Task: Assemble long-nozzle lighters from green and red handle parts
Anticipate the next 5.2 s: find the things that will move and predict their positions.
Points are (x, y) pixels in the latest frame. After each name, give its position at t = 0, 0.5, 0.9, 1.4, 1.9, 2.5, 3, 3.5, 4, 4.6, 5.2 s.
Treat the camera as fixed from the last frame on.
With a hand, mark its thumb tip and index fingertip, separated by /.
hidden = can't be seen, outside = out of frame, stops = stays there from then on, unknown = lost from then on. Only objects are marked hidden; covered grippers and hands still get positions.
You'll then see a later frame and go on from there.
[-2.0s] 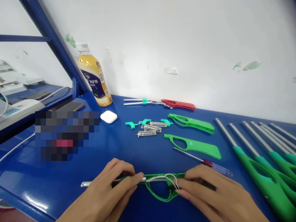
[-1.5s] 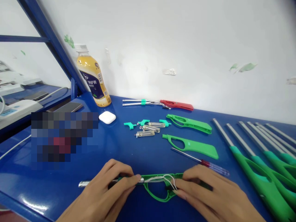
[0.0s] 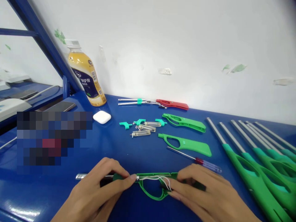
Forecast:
open green lighter handle shell: (164, 184) (165, 185) (165, 185) (166, 186) (166, 188) (168, 187) (173, 185) stops
metal nozzle tube with teal collar: (108, 178) (108, 182) (106, 182) (125, 182) (108, 187) (108, 187) (101, 179) (104, 180) (107, 179) (106, 179) (108, 175)
teal plastic trigger: (125, 125) (125, 125) (125, 125) (125, 125) (125, 125) (128, 127) (159, 190) (164, 188) (168, 189) (166, 186) (166, 184)
left hand: (116, 181)/(136, 179) (122, 183)/(138, 176) (124, 183)/(138, 177) (129, 175)/(138, 171) (126, 127)/(125, 119) (126, 127)/(125, 123) (127, 187)/(153, 179) (144, 182)/(154, 185) (148, 182)/(158, 182) (141, 180)/(157, 178) (138, 177)/(156, 176)
right hand: (178, 189)/(167, 188) (178, 188)/(167, 186) (176, 188)/(165, 183) (176, 189)/(166, 185) (178, 191)/(168, 187) (182, 192)/(169, 186) (181, 186)/(171, 187) (180, 192)/(172, 191) (174, 188)/(178, 193) (175, 187)/(176, 191) (178, 187)/(176, 189)

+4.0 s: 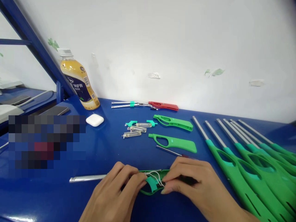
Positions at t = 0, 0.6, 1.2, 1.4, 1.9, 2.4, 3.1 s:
left hand: (136, 179)/(145, 179) (130, 178)/(145, 175) (127, 175)/(144, 173) (127, 175)/(145, 172) (127, 175)/(145, 171) (130, 175)/(146, 172) (142, 184)/(151, 179)
right hand: (157, 182)/(162, 187) (159, 181)/(160, 186) (161, 181)/(161, 183) (162, 180)/(160, 182) (164, 179)/(160, 182) (163, 180)/(160, 183) (163, 182)/(164, 189)

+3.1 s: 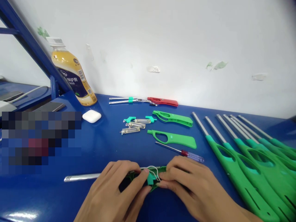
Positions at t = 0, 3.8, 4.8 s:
open green lighter handle shell: (160, 176) (162, 182) (162, 182)
metal nozzle tube with teal collar: (92, 176) (121, 179) (121, 179)
clear fuel tank: (131, 130) (125, 132) (166, 165)
left hand: (141, 180)/(149, 175) (119, 169)/(135, 164) (126, 128)/(124, 121)
right hand: (162, 178)/(163, 186) (130, 137)/(127, 129) (173, 158)/(163, 156)

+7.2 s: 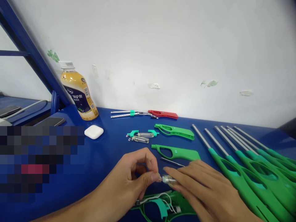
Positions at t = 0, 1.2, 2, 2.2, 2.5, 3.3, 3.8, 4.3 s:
clear fuel tank: (170, 179) (185, 170) (186, 174) (185, 182) (182, 185) (177, 185) stops
small metal valve lever: (160, 179) (173, 169) (177, 176) (175, 185) (174, 187) (169, 186) stops
left hand: (166, 178)/(153, 179) (157, 166)/(158, 175) (165, 181)/(167, 191) (165, 182)/(166, 193) (165, 183)/(167, 196) (160, 181)/(168, 191) (160, 180)/(169, 187) (157, 180)/(164, 189)
right hand: (180, 181)/(166, 170) (180, 175)/(177, 170) (181, 181)/(176, 169) (188, 186)/(179, 178) (189, 178)/(185, 197) (183, 187)/(175, 191) (182, 187)/(175, 188) (179, 188)/(173, 186)

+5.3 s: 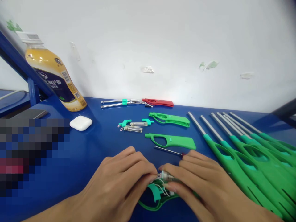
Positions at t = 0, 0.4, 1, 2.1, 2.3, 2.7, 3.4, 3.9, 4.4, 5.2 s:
open green lighter handle shell: (168, 192) (168, 192) (172, 189) (172, 190) (172, 191) (174, 191) (175, 190) (175, 191) (168, 190) (167, 191)
metal nozzle tube with teal collar: hidden hidden (55, 214) (73, 203) (74, 202) (77, 196) (78, 197) (76, 194) (123, 185) (131, 185)
teal plastic trigger: (155, 192) (155, 192) (156, 191) (154, 187) (154, 186) (153, 186) (154, 186) (154, 188) (155, 189) (157, 190)
clear fuel tank: (168, 176) (168, 176) (172, 171) (176, 183) (176, 184) (177, 184) (178, 183) (185, 184) (176, 185) (175, 186)
left hand: (148, 169)/(156, 177) (149, 172)/(157, 179) (168, 193)/(162, 171) (161, 199)/(165, 178) (156, 202)/(164, 186) (152, 203)/(166, 189) (160, 208)/(165, 188) (158, 189)/(170, 186) (116, 179)/(123, 174) (122, 183)/(125, 189)
right hand: (174, 180)/(164, 173) (170, 182)/(164, 175) (171, 180)/(168, 170) (187, 180)/(170, 187) (187, 184)/(173, 189) (186, 177)/(175, 183) (192, 186)/(173, 181) (196, 146)/(177, 137) (177, 207)/(165, 177) (177, 197)/(169, 186)

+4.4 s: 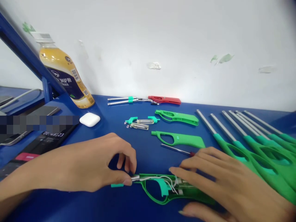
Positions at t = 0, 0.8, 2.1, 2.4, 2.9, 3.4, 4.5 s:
metal nozzle tube with teal collar: (129, 179) (138, 180) (115, 178) stops
clear fuel tank: (185, 183) (183, 185) (192, 179) (192, 178) (194, 181) hidden hidden
left hand: (123, 174)/(130, 169) (129, 177)/(132, 183) (135, 179)/(155, 187) (140, 180)/(143, 198) (140, 180)/(142, 197) (136, 180)/(145, 196) (140, 181)/(146, 196)
right hand: (186, 205)/(172, 175) (186, 195)/(176, 184) (183, 190)/(165, 181) (182, 195)/(167, 184) (187, 192)/(168, 183) (182, 190)/(166, 187) (178, 188)/(165, 182)

